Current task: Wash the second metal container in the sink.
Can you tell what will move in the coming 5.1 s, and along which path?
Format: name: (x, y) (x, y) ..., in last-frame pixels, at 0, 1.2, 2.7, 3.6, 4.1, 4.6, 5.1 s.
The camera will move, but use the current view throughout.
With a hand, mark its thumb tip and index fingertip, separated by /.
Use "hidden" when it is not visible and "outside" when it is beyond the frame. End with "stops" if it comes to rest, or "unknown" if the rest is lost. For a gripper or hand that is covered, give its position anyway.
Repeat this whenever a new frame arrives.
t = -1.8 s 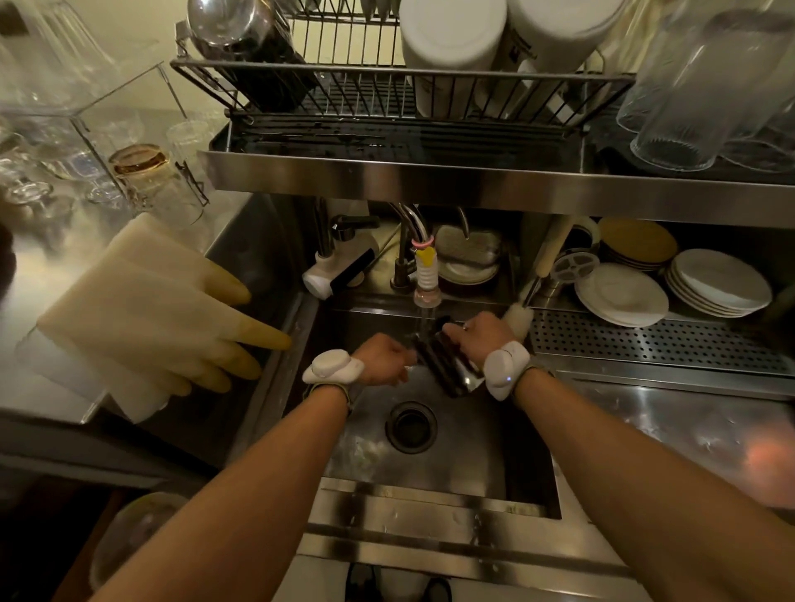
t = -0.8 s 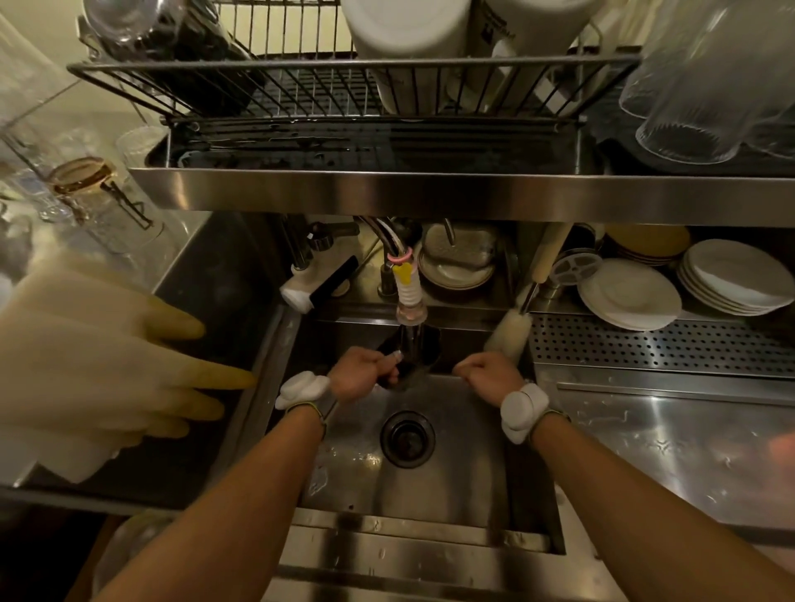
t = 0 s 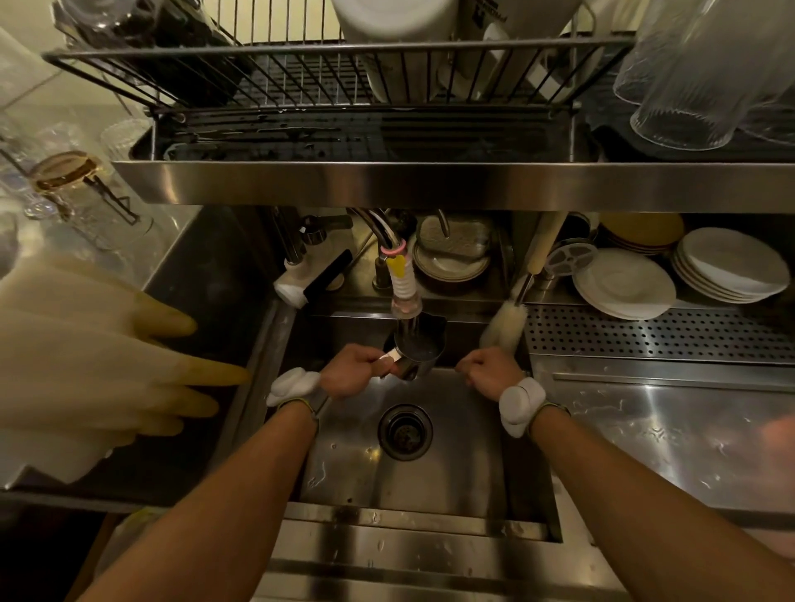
stainless steel pitcher with handle: (415, 345) (343, 301) (411, 344) (397, 342) (407, 341) (402, 353) (432, 353)
left hand: (388, 363)/(394, 375) (370, 335)/(366, 332) (363, 331)/(370, 350) (361, 348)/(366, 349) (368, 343)/(370, 345) (367, 351)/(370, 353) (373, 353)/(372, 358)
right hand: (461, 362)/(454, 368) (450, 360)/(445, 362) (394, 374)/(425, 316) (384, 373)/(409, 316) (394, 375)/(420, 317) (394, 381)/(406, 320) (425, 385)/(433, 335)

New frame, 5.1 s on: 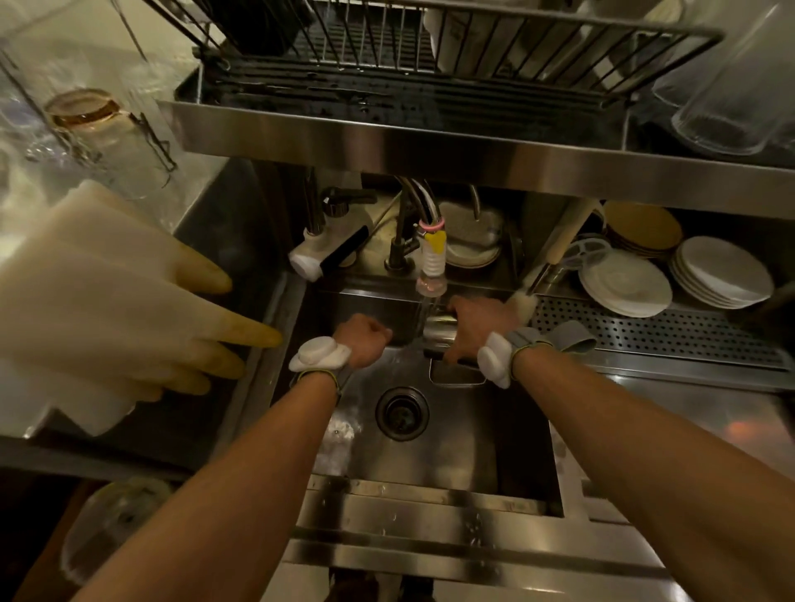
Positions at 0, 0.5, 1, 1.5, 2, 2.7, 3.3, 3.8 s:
stainless steel pitcher with handle: (447, 334) (433, 328) (429, 330) (424, 333) (405, 322) (408, 325) (393, 328) (416, 329)
left hand: (390, 330)/(386, 336) (407, 328)/(390, 338) (431, 305)/(427, 318) (404, 296)/(413, 336) (359, 295)/(371, 323) (375, 294)/(381, 317) (378, 296)/(380, 329) (395, 285)/(414, 316)
right hand: (440, 364)/(448, 317) (417, 353)/(431, 301) (409, 337)/(427, 290) (439, 299)/(433, 326) (425, 314)/(438, 303) (433, 301)/(423, 320) (428, 291)/(414, 335) (432, 324)/(436, 308)

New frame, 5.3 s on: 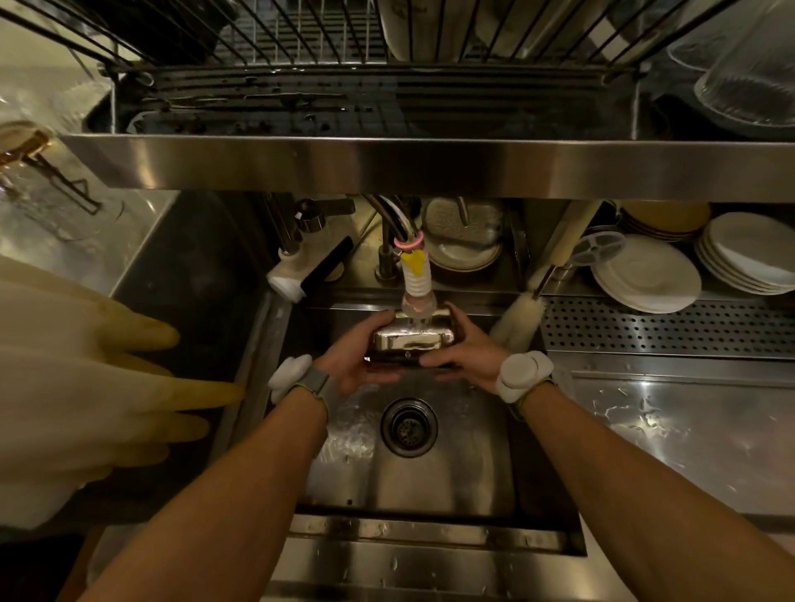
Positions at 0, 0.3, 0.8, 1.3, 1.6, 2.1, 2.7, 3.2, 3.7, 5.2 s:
stainless steel pitcher with handle: (412, 339) (415, 338) (407, 340) (437, 347) (403, 349) (407, 347) (407, 356) (422, 348) (409, 332) (409, 342)
left hand: (395, 314)/(406, 331) (400, 306)/(397, 324) (387, 301)/(398, 333) (421, 311)/(424, 334) (382, 311)/(405, 343) (382, 324)/(387, 325) (392, 336)/(401, 345) (402, 324)/(418, 342) (391, 319)/(407, 331) (418, 355)/(418, 349)
right hand: (420, 365)/(436, 307) (430, 336)/(422, 332) (441, 308)/(425, 336) (468, 310)/(445, 342) (414, 338)/(423, 313) (396, 368)/(431, 313) (420, 337)/(435, 339) (423, 369)/(435, 328) (392, 376)/(419, 304) (404, 388)/(428, 319)

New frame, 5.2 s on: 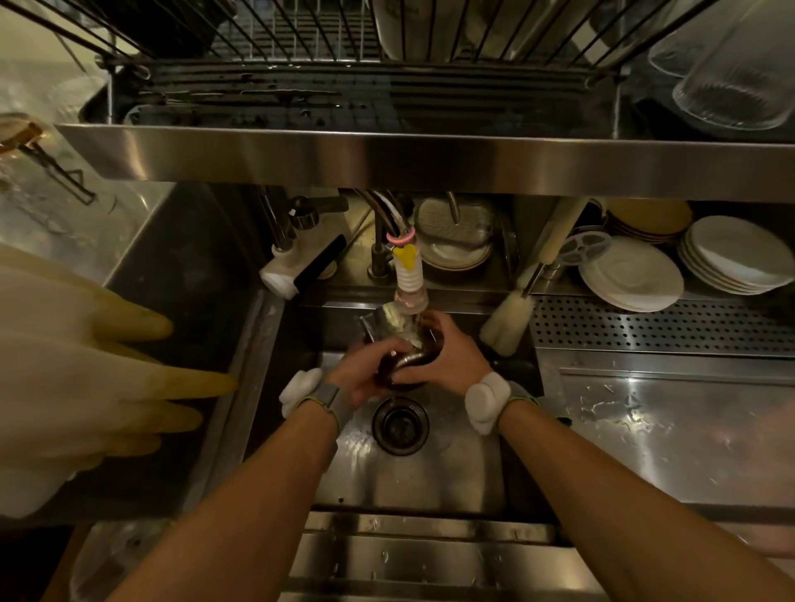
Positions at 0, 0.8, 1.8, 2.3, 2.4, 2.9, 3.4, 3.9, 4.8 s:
stainless steel pitcher with handle: (401, 338) (408, 347) (421, 364) (441, 377) (438, 373) (432, 370) (426, 367) (428, 376) (413, 367)
left hand: (410, 350)/(410, 345) (353, 326)/(367, 341) (364, 324)/(364, 337) (363, 283)/(341, 272) (363, 266)/(335, 248) (351, 228)/(326, 209) (348, 233)/(327, 209) (352, 246)/(323, 209) (418, 419)/(396, 345)
right hand: (396, 383)/(420, 316) (388, 376)/(418, 315) (411, 390)/(430, 331) (440, 384)/(458, 368) (437, 380)/(455, 365) (424, 380)/(441, 341) (416, 378)/(436, 338) (424, 382)/(443, 356) (411, 398)/(416, 343)

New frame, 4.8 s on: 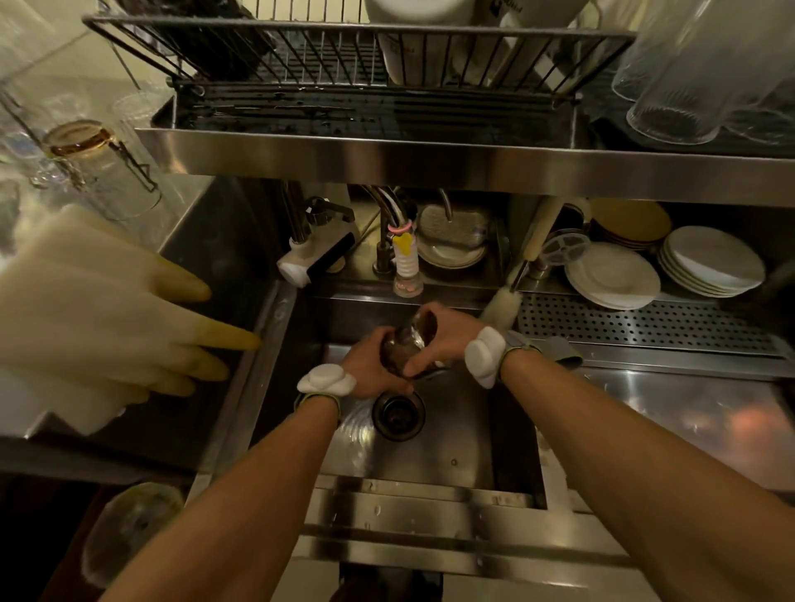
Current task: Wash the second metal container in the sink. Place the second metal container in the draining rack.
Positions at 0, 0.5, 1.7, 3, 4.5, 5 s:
stainless steel pitcher with handle: (409, 346) (427, 358) (409, 380) outside outside outside
shiny round metal container: (205, 32) (205, 32) (205, 32) hidden outside outside
left hand: (411, 393)/(395, 330) (392, 387)/(379, 341) (393, 433)/(382, 354) outside outside (163, 0)/outside
right hand: (405, 369)/(412, 325) (427, 391)/(437, 330) (422, 430)/(443, 329) outside outside (159, 6)/outside

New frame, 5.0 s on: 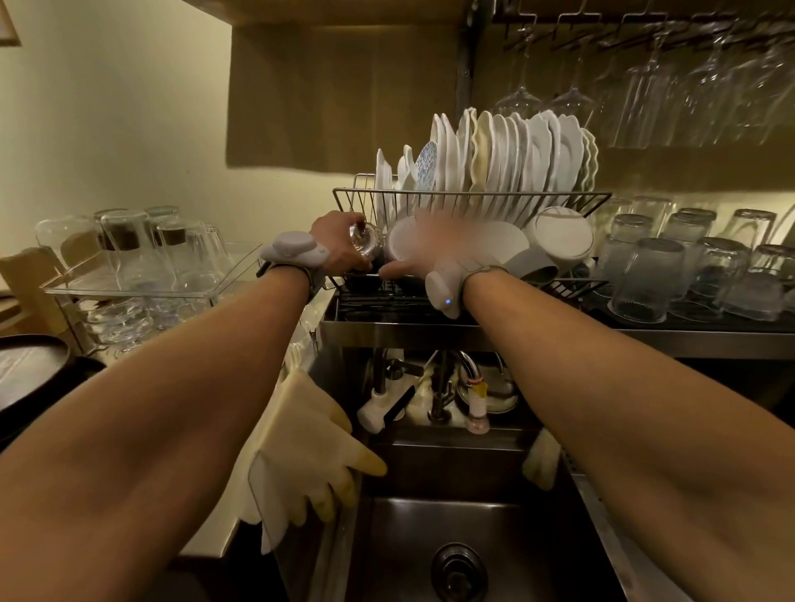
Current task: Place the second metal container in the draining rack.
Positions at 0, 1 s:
right hand: (379, 272)/(420, 222) (393, 258)/(417, 218)

